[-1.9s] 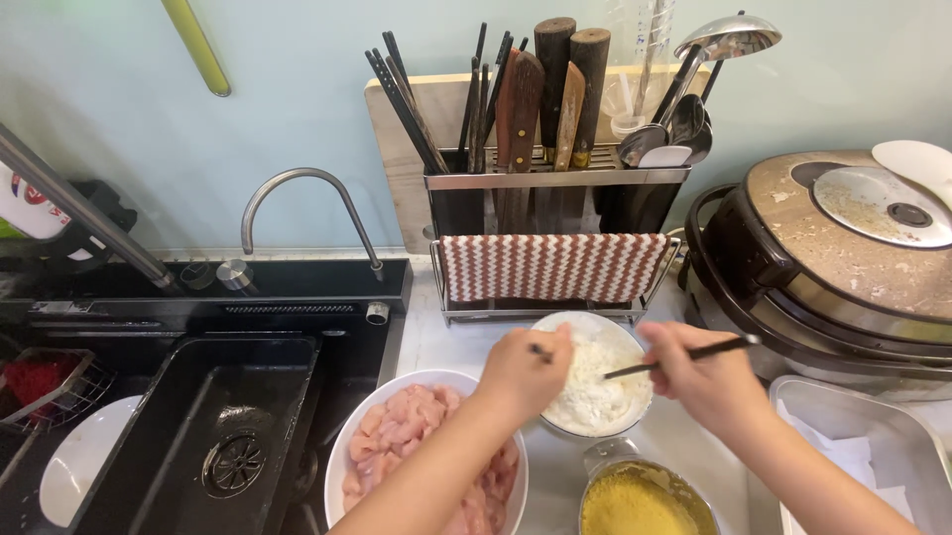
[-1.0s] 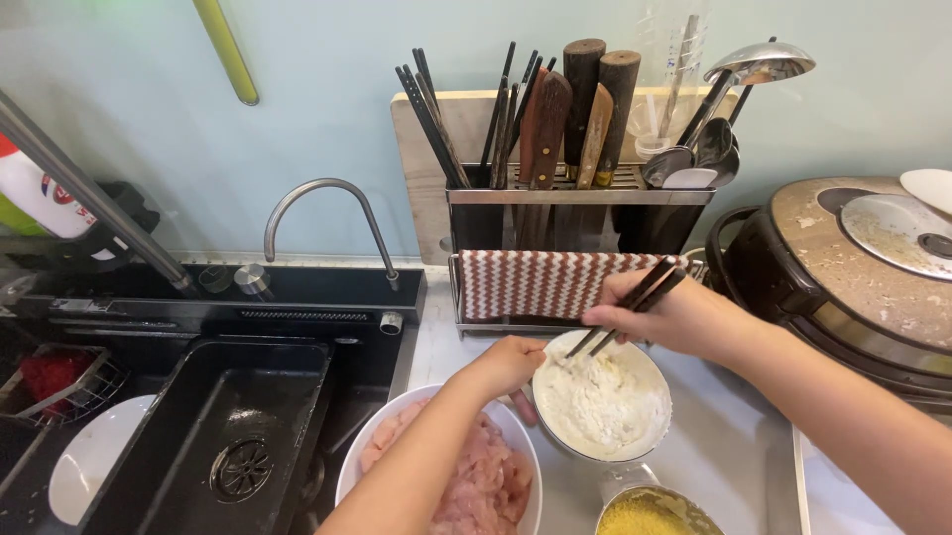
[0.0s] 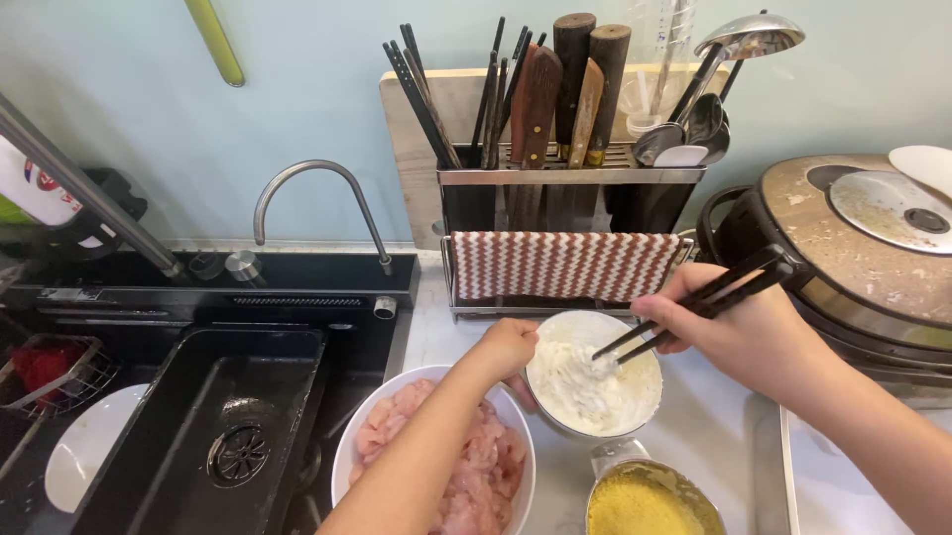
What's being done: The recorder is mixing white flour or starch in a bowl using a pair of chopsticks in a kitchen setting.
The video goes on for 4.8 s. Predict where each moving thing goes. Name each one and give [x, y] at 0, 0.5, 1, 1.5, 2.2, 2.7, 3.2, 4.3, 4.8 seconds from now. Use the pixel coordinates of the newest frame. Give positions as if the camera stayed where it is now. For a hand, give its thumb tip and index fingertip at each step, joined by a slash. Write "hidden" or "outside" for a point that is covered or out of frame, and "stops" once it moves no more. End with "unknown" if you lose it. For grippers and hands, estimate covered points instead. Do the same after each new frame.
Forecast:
small white bowl of flour batter: [593, 374] [595, 376] [594, 376] [589, 371] [596, 373] [592, 371] [596, 373] [631, 360] [476, 315]
black chopstick: [705, 315] [691, 325] [667, 342] [669, 402] [685, 353] [655, 431] [706, 324] [777, 360] [632, 307]
black chopstick: [686, 305] [671, 316] [646, 331] [654, 388] [667, 341] [643, 419] [693, 316] [759, 344] [616, 293]
left hand: [536, 334]/[552, 340] [536, 336]/[555, 340] [535, 337]/[552, 337] [535, 332]/[552, 337] [536, 336]/[548, 336] [536, 334]/[552, 342] [537, 344]/[551, 350] [559, 345]/[591, 330] [420, 331]/[432, 313]
right hand: [642, 307]/[653, 322] [633, 321]/[655, 330] [612, 341]/[627, 341] [622, 397]/[637, 392] [633, 355]/[638, 353] [609, 423]/[629, 418] [660, 325]/[667, 326] [707, 349]/[712, 345] [580, 294]/[589, 300]

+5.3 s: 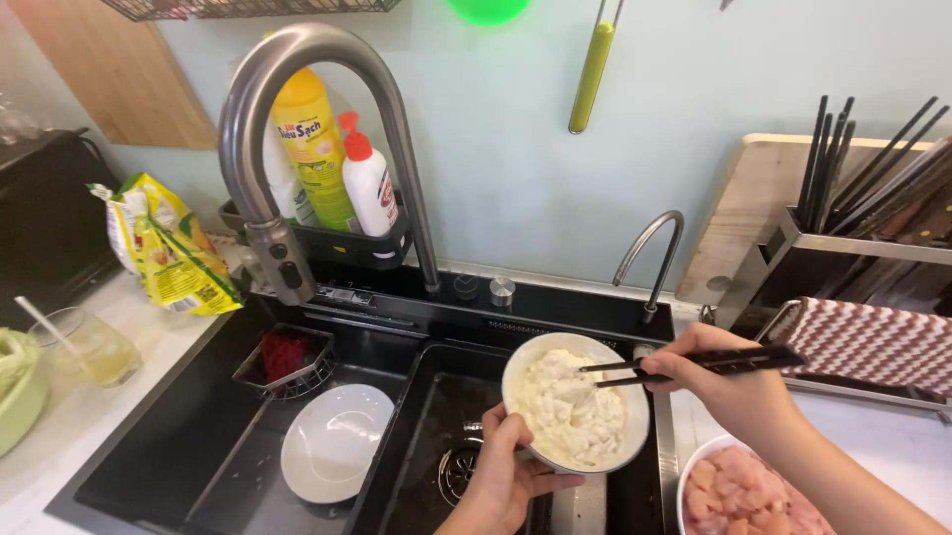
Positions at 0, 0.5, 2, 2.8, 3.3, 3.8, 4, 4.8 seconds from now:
small white bowl of flour batter: [576, 401] [559, 382] [555, 367] [537, 373] [535, 383] [524, 389] [514, 391] [547, 441]
black chopstick: [699, 372] [698, 451] [702, 430] [667, 423] [663, 428] [649, 438] [633, 438] [620, 360]
black chopstick: [684, 360] [682, 435] [714, 398] [676, 395] [672, 399] [659, 409] [644, 427] [598, 362]
small metal tap knob: [634, 390] [634, 390] hidden hidden hidden [607, 378] [580, 370] [580, 370]
left hand: [529, 425]/[522, 403] [514, 405]/[510, 393] [508, 394]/[513, 379] [502, 396]/[494, 393] [499, 410]/[493, 405] [487, 419]/[485, 408] [477, 425]/[473, 410] [490, 470]/[498, 436]
right hand: [659, 355]/[661, 366] [637, 433]/[642, 429] [599, 363]/[596, 355] [614, 413]/[619, 413] [602, 374]/[615, 378] [610, 405]/[615, 381] [606, 456]/[586, 385] [576, 387]/[577, 369]

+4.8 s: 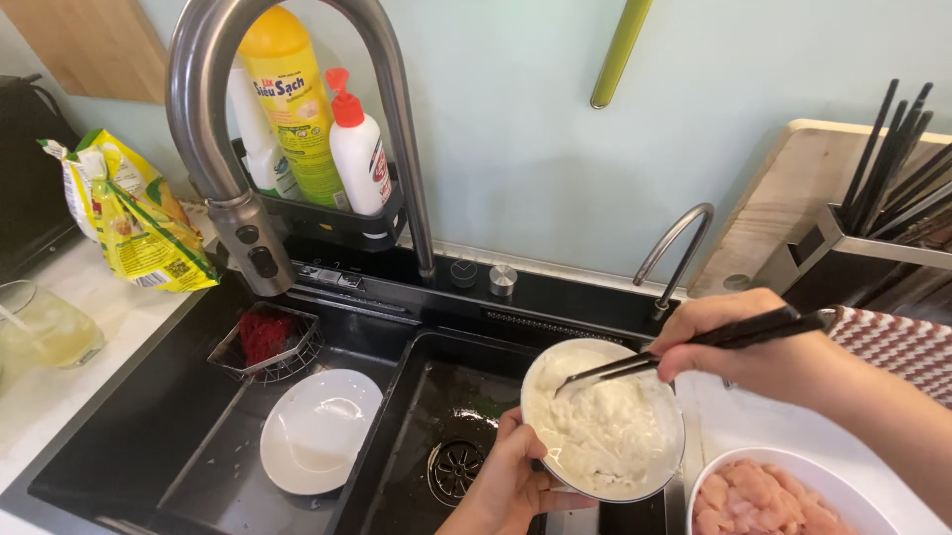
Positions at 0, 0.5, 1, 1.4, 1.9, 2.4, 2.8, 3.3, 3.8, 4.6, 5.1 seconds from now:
small white bowl of flour batter: [602, 421] [579, 399] [581, 395] [587, 404] [581, 396] [586, 397] [595, 420] [585, 407] [592, 402] [590, 402] [600, 401]
black chopstick: [708, 348] [777, 381] [712, 427] [690, 363] [759, 396] [764, 379] [747, 330] [785, 379] [777, 392] [738, 454] [743, 444]
black chopstick: [681, 346] [753, 370] [693, 412] [673, 352] [741, 383] [738, 366] [728, 323] [766, 368] [752, 376] [719, 436] [716, 424]
left hand: [543, 442]/[547, 409] [527, 424]/[525, 398] [534, 420]/[523, 394] [533, 431]/[532, 397] [533, 425]/[530, 396] [533, 424]/[533, 397] [533, 435]/[537, 405] [532, 431]/[531, 403] [539, 426]/[538, 397] [542, 426]/[536, 397] [549, 429]/[545, 397]
right hand: [655, 370]/[655, 352] [731, 384]/[736, 384] [657, 420]/[665, 430] [639, 365]/[643, 360] [712, 381]/[717, 391] [707, 366]/[711, 376] [703, 313]/[713, 330] [737, 347]/[747, 376] [717, 372]/[717, 384] [674, 441]/[687, 443] [678, 435]/[688, 433]

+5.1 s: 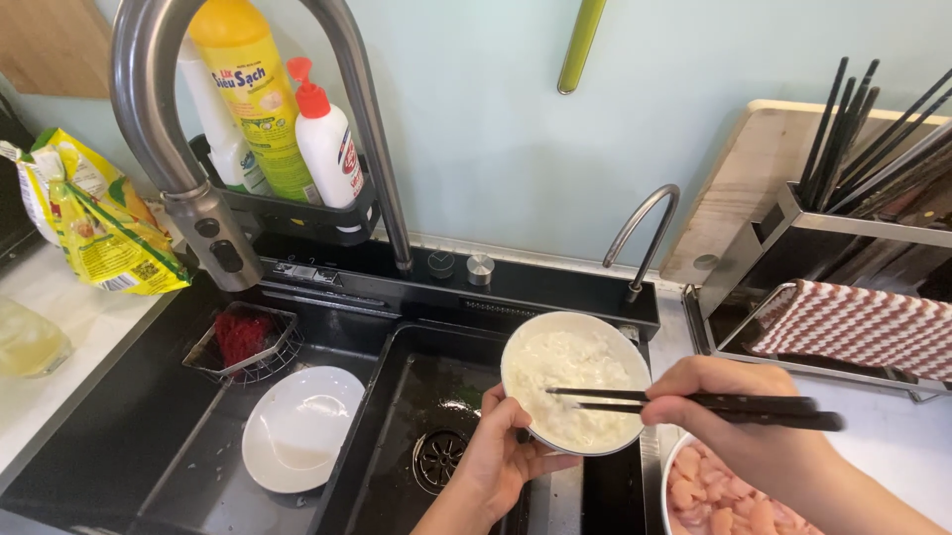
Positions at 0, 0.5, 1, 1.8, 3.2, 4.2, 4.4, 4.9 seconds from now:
small white bowl of flour batter: [576, 383] [632, 368] [784, 398] [820, 441] [917, 472] stops
black chopstick: [708, 413] [867, 365] outside outside outside outside outside outside
black chopstick: [683, 397] [830, 349] [930, 395] outside [797, 394] [822, 431] [804, 427] [824, 429]
left hand: [527, 413]/[523, 383] [570, 393]/[565, 365] [725, 432]/[699, 398] [771, 463]/[757, 430] [850, 366]/[802, 433] [878, 404]/[821, 440] [849, 401]/[791, 434] [874, 401]/[831, 446]
right hand: [648, 410]/[658, 407] [797, 346]/[801, 353] [899, 399]/[895, 400] [921, 430]/[933, 441] outside [930, 439]/[914, 461] outside/[948, 444] [944, 469]/[916, 495]

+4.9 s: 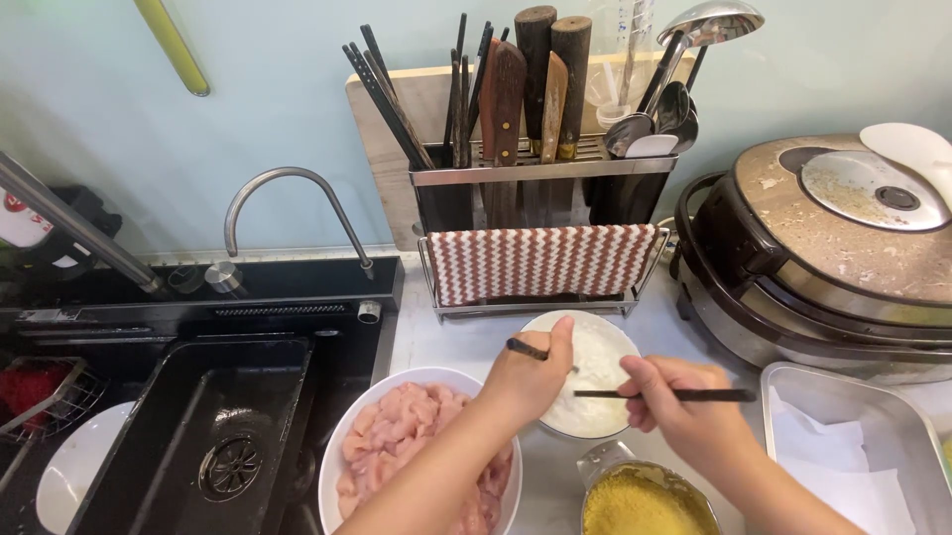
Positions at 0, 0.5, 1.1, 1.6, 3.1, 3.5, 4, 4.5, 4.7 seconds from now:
black chopstick: [663, 394] [689, 348] [644, 375] [712, 365] [660, 344] [711, 344] [686, 332] [716, 334] [680, 363]
black chopstick: [540, 355] [511, 354] [527, 352] [490, 358] [539, 340] [492, 348] [522, 330] [500, 340] [520, 366]
left hand: [568, 322]/[554, 368] [531, 321]/[510, 365] [550, 315]/[549, 375] [516, 324]/[501, 366] [561, 301]/[555, 349] [514, 312]/[501, 358] [549, 295]/[537, 348] [533, 307]/[515, 354] [548, 324]/[536, 383]
right hand: [632, 366]/[625, 393] [665, 323]/[661, 350] [616, 348]/[611, 377] [682, 332]/[681, 366] [635, 315]/[628, 342] [681, 309]/[682, 347] [651, 301]/[647, 338] [686, 307]/[677, 333] [654, 338]/[643, 360]

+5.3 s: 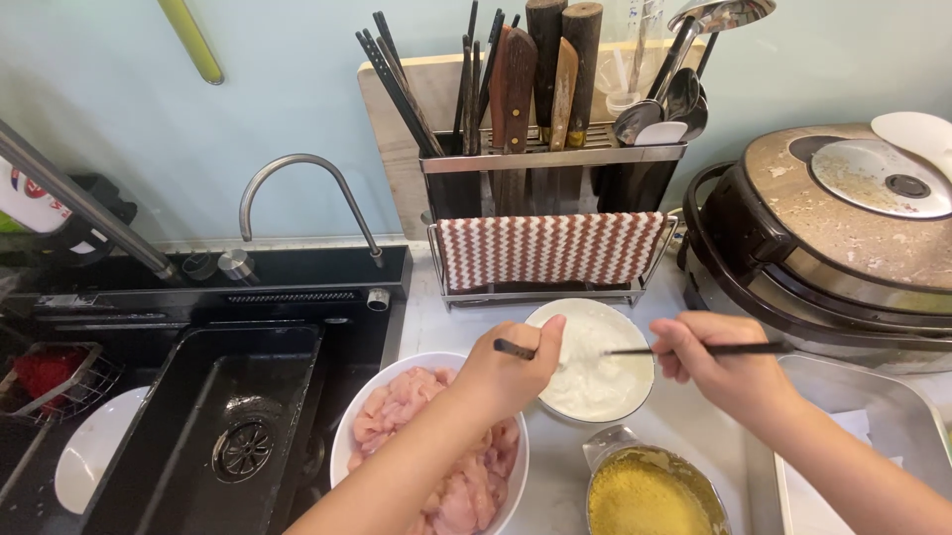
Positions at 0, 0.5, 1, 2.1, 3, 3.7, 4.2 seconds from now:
black chopstick: [696, 349] [739, 357] [658, 345] [669, 319] [677, 329] [711, 324] [740, 299]
black chopstick: [525, 354] [507, 337] [551, 339] [527, 328] [534, 335] [537, 330] [513, 321]
left hand: [560, 323]/[535, 368] [537, 303]/[516, 347] [578, 303]/[568, 348] [555, 294]/[532, 335] [559, 299]/[533, 343] [566, 295]/[547, 341] [541, 295]/[520, 331]
right hand: [663, 330]/[660, 350] [701, 330]/[702, 360] [633, 321]/[629, 347] [659, 287]/[658, 317] [656, 302]/[653, 331] [689, 286]/[679, 327] [712, 263]/[710, 307]

